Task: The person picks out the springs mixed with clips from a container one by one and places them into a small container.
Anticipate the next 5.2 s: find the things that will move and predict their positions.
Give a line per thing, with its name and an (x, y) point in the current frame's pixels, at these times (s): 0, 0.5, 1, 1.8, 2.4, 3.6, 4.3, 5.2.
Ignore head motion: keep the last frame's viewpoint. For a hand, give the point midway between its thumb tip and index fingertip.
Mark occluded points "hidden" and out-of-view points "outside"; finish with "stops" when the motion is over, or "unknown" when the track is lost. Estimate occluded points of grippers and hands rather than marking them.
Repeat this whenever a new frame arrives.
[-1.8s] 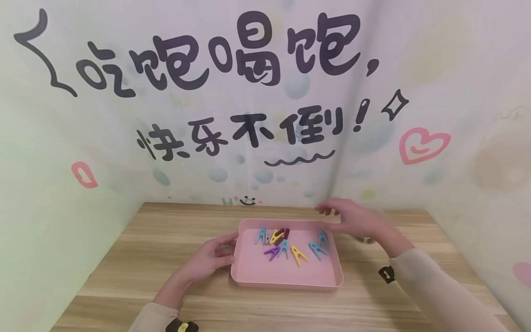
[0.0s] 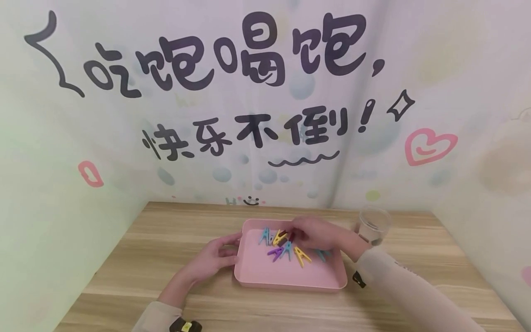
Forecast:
short red spring: (291, 235) (295, 238) (297, 236) (307, 234) (319, 231) (357, 217) (376, 212) hidden
right hand: (288, 237) (291, 245) (296, 243) (306, 238) (318, 234) (357, 221) (377, 216) (370, 207)

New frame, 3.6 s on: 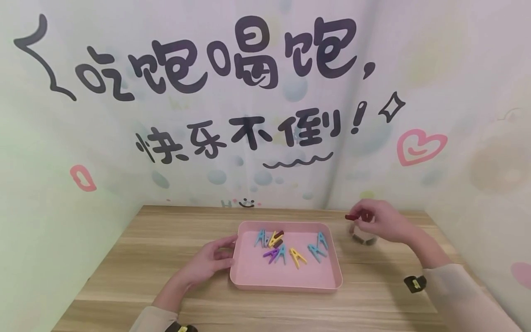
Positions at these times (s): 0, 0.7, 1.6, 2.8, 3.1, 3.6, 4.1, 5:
short red spring: (351, 217) (369, 212) hidden hidden hidden hidden hidden hidden
right hand: (351, 221) (370, 215) (364, 207) (319, 217) (309, 221) (293, 232) (279, 236) (277, 243)

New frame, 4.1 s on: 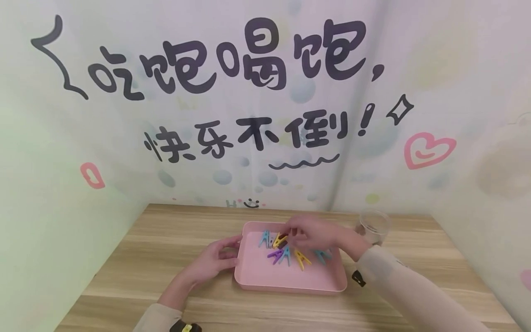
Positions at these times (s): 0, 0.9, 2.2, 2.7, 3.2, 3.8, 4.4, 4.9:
short brown spring: (283, 244) (283, 244) (287, 248) (291, 247) (297, 244) (308, 241) (319, 237) (332, 233)
right hand: (284, 237) (282, 244) (284, 253) (287, 249) (296, 247) (307, 243) (318, 240) (330, 235)

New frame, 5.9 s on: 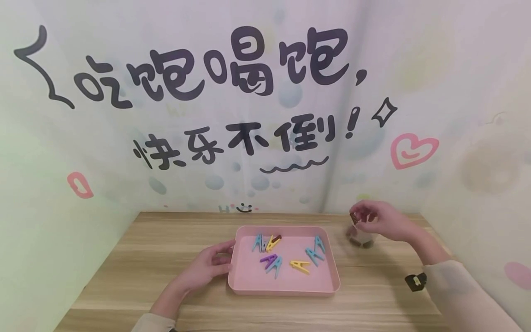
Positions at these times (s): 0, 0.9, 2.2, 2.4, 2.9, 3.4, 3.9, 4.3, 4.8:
short dark red spring: (277, 238) (277, 238) (277, 238) (277, 238) (277, 238) (277, 238) (277, 239) (281, 244) (284, 249)
right hand: (352, 221) (361, 210) (312, 221) (306, 224) (291, 234) (279, 242) (276, 240) (279, 249) (281, 254)

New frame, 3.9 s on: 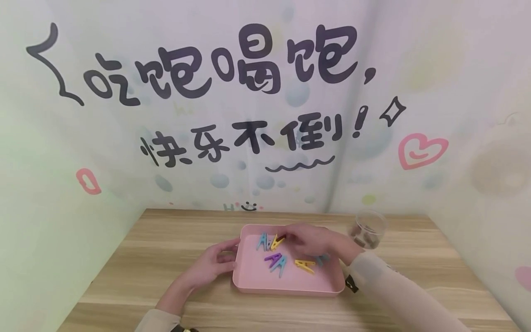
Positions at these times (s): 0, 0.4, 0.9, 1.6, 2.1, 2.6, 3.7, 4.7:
short dark red spring: (282, 238) (286, 244) (289, 248) (291, 251) (296, 248) (306, 242) (341, 226) (368, 218)
right hand: (281, 240) (284, 248) (286, 253) (290, 255) (294, 252) (306, 244) (339, 230) (366, 222)

